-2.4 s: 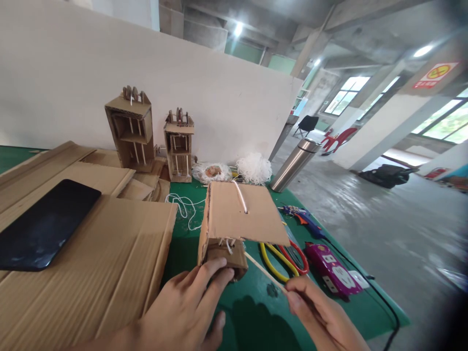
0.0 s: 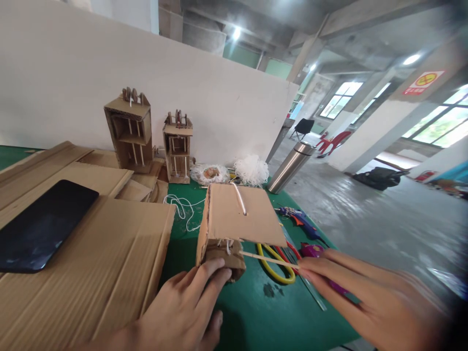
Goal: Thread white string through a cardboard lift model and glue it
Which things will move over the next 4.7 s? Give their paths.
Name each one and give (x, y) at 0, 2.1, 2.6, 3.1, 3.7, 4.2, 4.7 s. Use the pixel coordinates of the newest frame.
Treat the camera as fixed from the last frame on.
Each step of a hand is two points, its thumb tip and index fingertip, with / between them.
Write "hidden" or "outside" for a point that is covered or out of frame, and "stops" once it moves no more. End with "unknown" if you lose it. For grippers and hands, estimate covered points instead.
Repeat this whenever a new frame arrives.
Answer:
thin wooden stick: (288, 264) hidden (273, 322) (272, 317) (277, 313) (279, 315) (280, 310)
left hand: (208, 307)/(230, 275) (214, 307)/(227, 295) (242, 347)/(241, 314) (229, 311)/(228, 322) (226, 309)/(227, 324) (234, 315)/(229, 322) (235, 313)/(225, 316)

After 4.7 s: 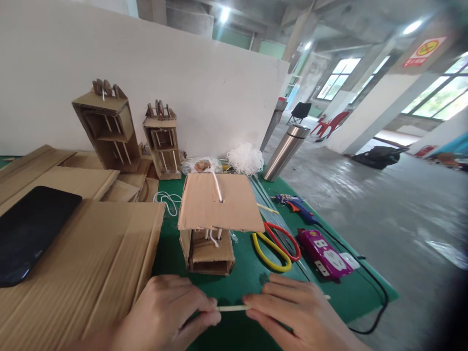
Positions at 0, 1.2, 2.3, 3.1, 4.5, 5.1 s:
thin wooden stick: (269, 304) (266, 305) (265, 298) (264, 289) (260, 291) (249, 294)
left hand: (220, 313)/(213, 315) (221, 315)/(216, 321) (220, 307)/(217, 314) (216, 299)/(207, 309) (219, 305)/(212, 311) (219, 313)/(208, 313)
right hand: (250, 307)/(242, 312) (263, 308)/(255, 306) (239, 299)/(242, 313) (247, 287)/(259, 310) (244, 296)/(245, 307) (235, 303)/(238, 310)

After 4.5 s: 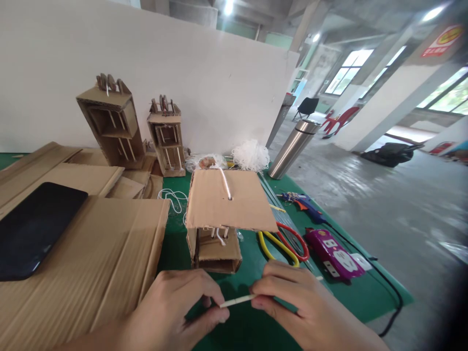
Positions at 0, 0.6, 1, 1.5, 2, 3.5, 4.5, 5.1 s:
thin wooden stick: (269, 292) (257, 294) (253, 296) (257, 298) stops
left hand: (227, 305)/(219, 310) (227, 313)/(215, 312) (225, 310)/(212, 313) (223, 309)/(211, 314) (224, 311)/(217, 312) (217, 296)/(212, 296) (215, 292)/(214, 301) (219, 296)/(212, 300)
right hand: (252, 296)/(253, 307) (243, 303)/(245, 309) (239, 305)/(238, 309) (237, 306)/(238, 308) (239, 306)/(235, 309) (238, 297)/(238, 304) (243, 294)/(233, 297) (242, 294)/(234, 295)

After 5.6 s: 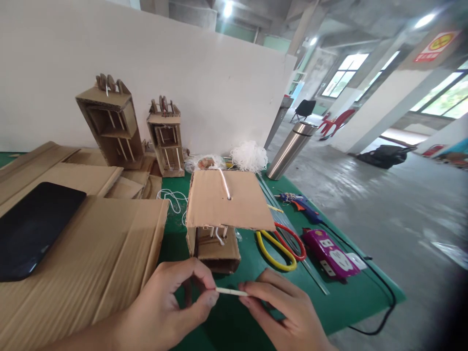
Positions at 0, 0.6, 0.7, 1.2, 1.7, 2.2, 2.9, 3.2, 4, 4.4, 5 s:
thin wooden stick: (256, 296) (253, 298) (253, 298) (249, 300) (248, 301) (252, 303) (247, 299) (244, 299) (262, 286) (271, 291) (271, 290)
left hand: (212, 288)/(211, 299) (208, 293)/(209, 305) (209, 293)/(208, 304) (208, 286)/(207, 300) (208, 288)/(208, 294) (209, 294)/(208, 308) (220, 309)/(209, 319) (215, 306)/(208, 318) (209, 308)/(210, 302) (207, 304)/(210, 306) (202, 302)/(214, 308)
right hand: (245, 292)/(238, 294) (243, 296)/(234, 297) (244, 296)/(236, 299) (241, 299)/(235, 303) (241, 300)/(233, 300) (244, 299)/(235, 298) (242, 301)/(233, 302) (244, 302)/(233, 306) (255, 288)/(238, 290) (260, 291)/(240, 291) (263, 290)/(242, 292)

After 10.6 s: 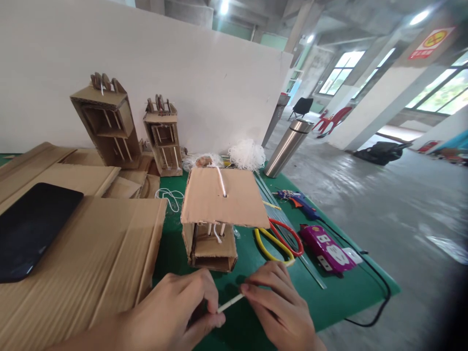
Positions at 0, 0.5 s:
left hand: (212, 311)/(211, 312) (216, 301)/(208, 310)

